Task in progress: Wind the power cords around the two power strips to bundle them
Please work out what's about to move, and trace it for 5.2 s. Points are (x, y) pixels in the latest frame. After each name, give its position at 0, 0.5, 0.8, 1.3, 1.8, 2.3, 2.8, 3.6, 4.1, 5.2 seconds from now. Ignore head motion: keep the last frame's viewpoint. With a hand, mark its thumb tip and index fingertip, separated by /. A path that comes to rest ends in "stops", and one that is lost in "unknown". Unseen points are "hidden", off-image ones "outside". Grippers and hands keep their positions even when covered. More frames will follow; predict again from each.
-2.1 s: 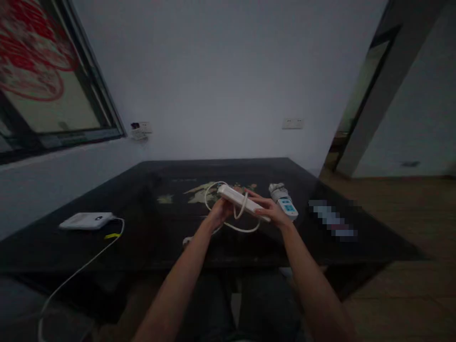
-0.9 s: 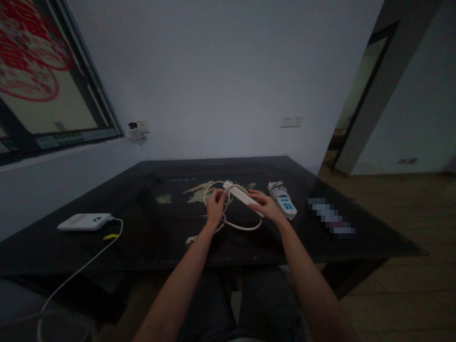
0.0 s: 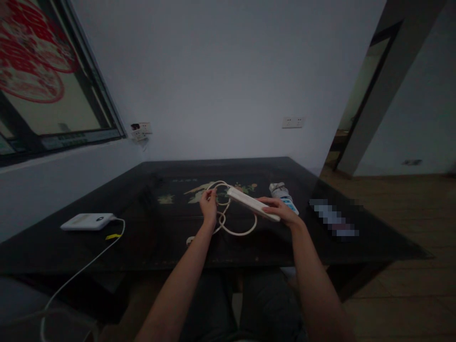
white power strip with cream cord: (252, 203) (255, 197) (260, 207) (284, 239) (260, 251) (232, 274) (223, 279) (211, 272) (213, 274) (220, 277)
left hand: (214, 190)/(215, 192) (222, 191)/(220, 188) (228, 191)/(227, 191) (238, 204)/(237, 195) (245, 272)/(253, 267) (233, 276)/(229, 261) (226, 288)/(223, 267) (215, 276)/(211, 260) (221, 278)/(213, 264) (227, 281)/(218, 267)
right hand: (262, 210)/(254, 202) (268, 202)/(258, 194) (278, 214)/(263, 204) (300, 253)/(287, 237) (269, 268)/(263, 250) (245, 298)/(238, 266) (231, 192)/(233, 186) (265, 246)/(261, 245) (268, 240)/(259, 230) (244, 212)/(233, 213)

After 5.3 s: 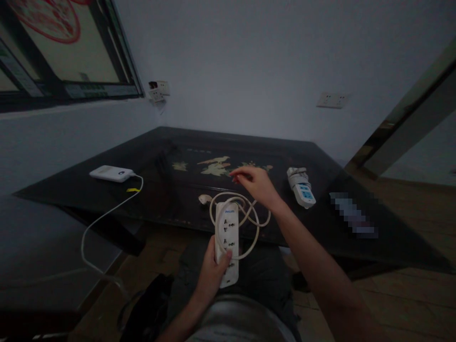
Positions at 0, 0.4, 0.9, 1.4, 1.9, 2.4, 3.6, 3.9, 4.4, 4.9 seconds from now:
left hand: (233, 248)/(226, 235) (232, 249)/(226, 232) (227, 251)/(223, 237) (227, 244)/(224, 236) (225, 239)/(222, 234) (231, 251)/(228, 240) (232, 240)/(222, 227) (233, 240)/(230, 232) (218, 233)/(215, 228) (217, 234)/(214, 228)
right hand: (238, 176)/(228, 177) (206, 209)/(212, 203) (235, 165)/(236, 166) (272, 174)/(268, 172) (274, 214)/(264, 210) (284, 213)/(285, 207) (265, 221)/(257, 225) (266, 217)/(258, 217) (285, 202)/(280, 203) (298, 214)/(293, 212)

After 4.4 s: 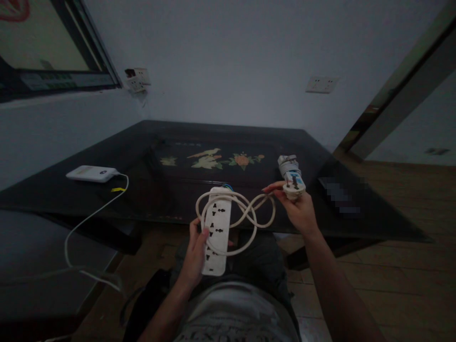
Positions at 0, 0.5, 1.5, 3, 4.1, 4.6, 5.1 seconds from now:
white power strip with cream cord: (217, 230) (218, 231) (229, 250) (216, 232) (233, 235) (230, 217) (232, 210)
left hand: (209, 225)/(207, 220) (208, 227)/(205, 220) (219, 237)/(223, 237) (209, 223)/(211, 224) (226, 231)/(223, 224) (220, 212)/(223, 206) (219, 203)/(221, 206)
right hand: (274, 190)/(269, 190) (287, 200)/(282, 199) (278, 196)/(278, 182) (308, 212)/(303, 204) (225, 241)/(221, 231) (226, 218)/(221, 208) (226, 208)/(223, 199)

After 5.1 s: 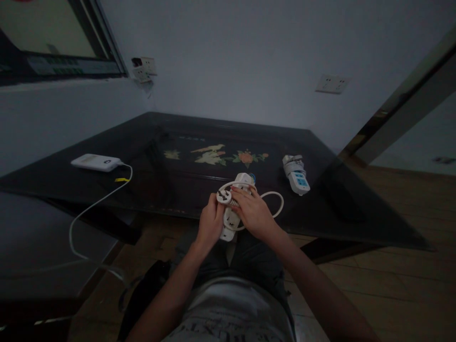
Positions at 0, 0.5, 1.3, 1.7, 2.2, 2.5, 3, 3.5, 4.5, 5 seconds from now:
left hand: (223, 199)/(225, 202) (220, 194)/(223, 190) (220, 193)/(224, 198) (221, 190)/(223, 196) (219, 190)/(221, 197) (220, 191)/(220, 198) (219, 194)/(216, 201) (220, 195)/(221, 195) (217, 194)/(220, 186) (218, 193)/(220, 184)
right hand: (230, 205)/(227, 196) (240, 201)/(234, 192) (239, 196)/(236, 197) (237, 194)/(235, 195) (231, 194)/(231, 198) (233, 191)/(233, 194) (232, 193)/(230, 194) (227, 195)/(226, 195) (231, 197)/(229, 195) (231, 198)/(229, 196)

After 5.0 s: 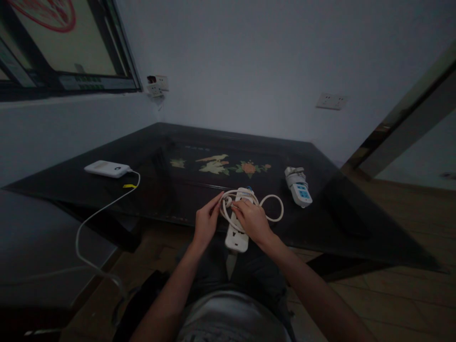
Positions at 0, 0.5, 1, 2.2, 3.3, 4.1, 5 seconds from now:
white power strip with cream cord: (241, 219) (240, 219) (239, 221) (239, 213) (248, 229) (252, 232) (247, 228)
left hand: (221, 203)/(224, 194) (222, 210)/(224, 197) (219, 212)/(219, 193) (239, 246)/(236, 227) (236, 260)/(240, 245) (240, 264)/(244, 246) (235, 259)/(239, 240)
right hand: (233, 208)/(232, 206) (230, 208)/(229, 207) (229, 207)/(229, 206) (229, 223)/(223, 212) (295, 206)/(293, 193) (281, 210)/(282, 196) (296, 212)/(286, 210)

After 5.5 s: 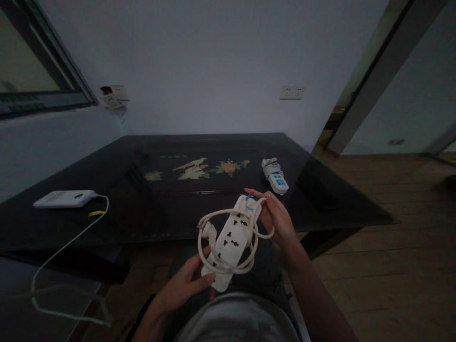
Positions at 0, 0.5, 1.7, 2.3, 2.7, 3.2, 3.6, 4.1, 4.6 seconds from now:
white power strip with cream cord: (232, 241) (235, 251) (255, 262) (232, 227) (228, 224) (175, 184) (165, 177) stops
left hand: (216, 276)/(227, 251) (216, 286)/(229, 265) unknown
right hand: (267, 195)/(265, 205) (263, 197)/(259, 206) (250, 207)/(249, 211) (250, 207)/(243, 199) (243, 207)/(237, 202) (255, 209)/(242, 209) (249, 213)/(238, 213) (247, 215)/(238, 217) (266, 204)/(262, 202)

